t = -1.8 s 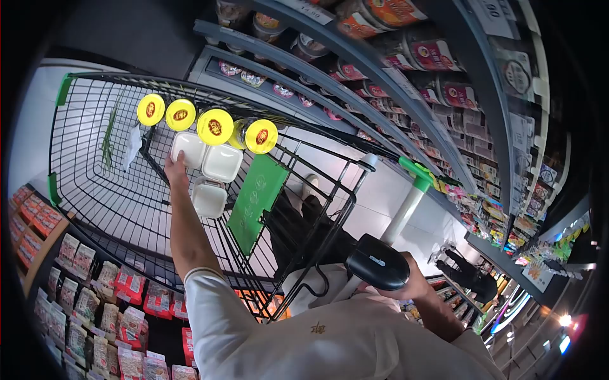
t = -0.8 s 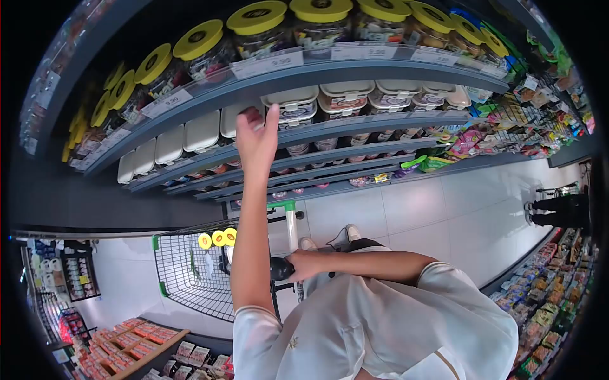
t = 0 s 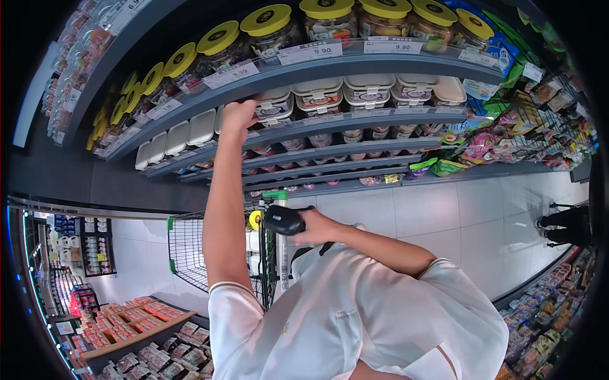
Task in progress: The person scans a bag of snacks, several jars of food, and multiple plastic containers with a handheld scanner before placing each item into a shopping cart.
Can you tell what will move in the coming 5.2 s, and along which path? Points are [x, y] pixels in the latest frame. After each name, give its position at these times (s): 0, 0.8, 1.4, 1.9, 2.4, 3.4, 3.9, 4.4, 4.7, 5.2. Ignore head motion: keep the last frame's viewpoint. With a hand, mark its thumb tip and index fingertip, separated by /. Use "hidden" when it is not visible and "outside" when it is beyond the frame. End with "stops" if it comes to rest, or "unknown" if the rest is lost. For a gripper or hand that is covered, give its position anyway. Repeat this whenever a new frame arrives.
black handheld barcode scanner: [284, 220] [324, 177] [345, 263] [313, 250] [245, 235] [258, 240] [260, 244] [264, 256] [279, 257] [289, 256]
plastic container with white lid: [270, 97] [258, 174] [285, 255] [275, 257] [248, 260] [242, 242] stops
left hand: [262, 91]/[255, 92] [233, 176]/[243, 165] [268, 239]/[282, 232] [255, 246]/[269, 239] [233, 263]/[238, 253] [234, 243]/[235, 242] [236, 244]/[230, 251] [227, 209]/[224, 208] [300, 107]/[286, 105] [299, 83]/[297, 85]
right hand: [297, 239]/[292, 229] [319, 208]/[312, 181] [367, 273]/[342, 259] [333, 260]/[315, 246] [255, 255]/[246, 245] [258, 251]/[257, 251] [261, 257]/[263, 256] [277, 263]/[276, 256] [285, 263]/[284, 260] [305, 264]/[308, 261]

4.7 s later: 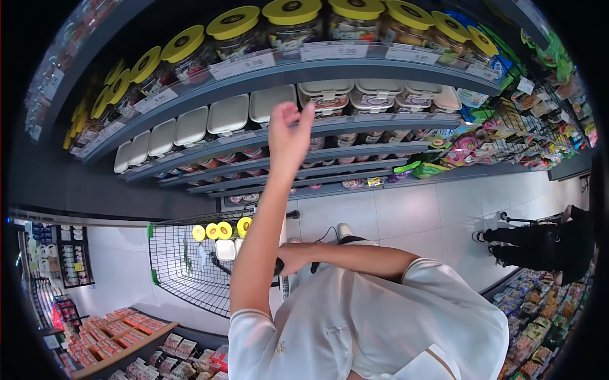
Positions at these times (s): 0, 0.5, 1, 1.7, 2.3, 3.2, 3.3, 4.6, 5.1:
black handheld barcode scanner: [277, 266] [289, 265] [302, 264] [386, 227] [364, 237] [278, 259] [278, 256] [290, 264] [311, 269]
plastic container with white lid: [325, 89] [324, 88] [313, 93] [298, 239] [300, 255] [228, 275] [231, 275] [249, 269] [249, 269]
left hand: [311, 107]/[292, 105] [307, 82]/[302, 85] [290, 88]/[289, 87] [278, 225]/[291, 216] [284, 237]/[298, 232] [225, 275]/[221, 279] [228, 275]/[224, 279] [222, 260]/[216, 261] [357, 126]/[348, 118]
right hand: [283, 273]/[281, 269] [306, 272]/[308, 268] [320, 270]/[317, 266] [404, 237]/[389, 224] [382, 247]/[366, 232] [285, 273]/[284, 267] [284, 269]/[281, 263] [301, 275]/[299, 264] [320, 278]/[323, 276]

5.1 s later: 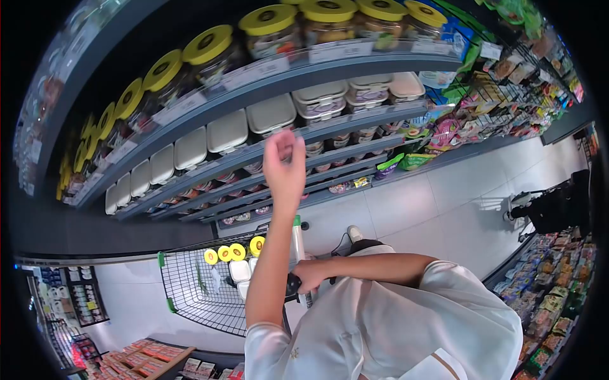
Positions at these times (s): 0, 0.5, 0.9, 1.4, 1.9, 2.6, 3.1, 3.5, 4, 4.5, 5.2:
black handheld barcode scanner: [292, 283] [309, 281] [310, 279] [319, 275] [397, 232] [336, 226] [277, 256] [284, 266] [288, 268] [284, 270] hidden
plastic container with white lid: [319, 93] [328, 90] [324, 90] [299, 129] [310, 253] [296, 261] [249, 290] [244, 292] [248, 288] [252, 278] [252, 278]
left hand: [299, 140]/[290, 133] [325, 85]/[306, 85] [312, 85]/[301, 82] [279, 134]/[274, 127] [289, 240]/[304, 232] [279, 260]/[287, 243] [240, 293]/[239, 287] [240, 293]/[239, 298] [244, 289]/[242, 288] [238, 285]/[231, 291] [336, 164]/[329, 162]
right hand: [302, 291]/[305, 288] [327, 284]/[329, 281] [329, 281]/[326, 281] [340, 278]/[335, 275] [415, 236]/[402, 225] [350, 247]/[337, 237] [289, 272]/[278, 263] [291, 279]/[286, 273] [294, 280]/[287, 275] [291, 281]/[291, 281] [313, 282]/[306, 280]

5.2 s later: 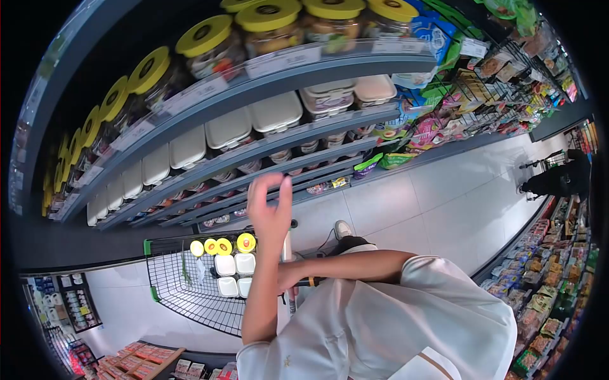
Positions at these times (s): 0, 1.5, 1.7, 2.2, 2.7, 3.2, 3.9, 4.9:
black handheld barcode scanner: hidden [327, 259] [348, 231] [401, 237] [335, 246] [301, 261] [300, 265] [323, 274]
wire shopping cart with green trim: [214, 280] [219, 269] [230, 268] [246, 277] [236, 276] [232, 275] [230, 270] [237, 272]
plastic container with white lid: [329, 87] [334, 93] [334, 125] [314, 264] [249, 287] [257, 286] [261, 280] [288, 282]
left hand: [287, 182]/[280, 180] [327, 90]/[309, 92] [321, 130]/[301, 123] [290, 265]/[303, 237] [242, 297]/[238, 282] [252, 289]/[251, 290] [258, 285]/[254, 283] [312, 208]/[309, 205]
right hand: [278, 293]/[273, 290] [346, 269]/[336, 262] [368, 246]/[356, 233] [419, 236]/[404, 228] [354, 257]/[338, 244] [315, 274]/[308, 260] [308, 278]/[301, 262] [334, 277]/[328, 269]

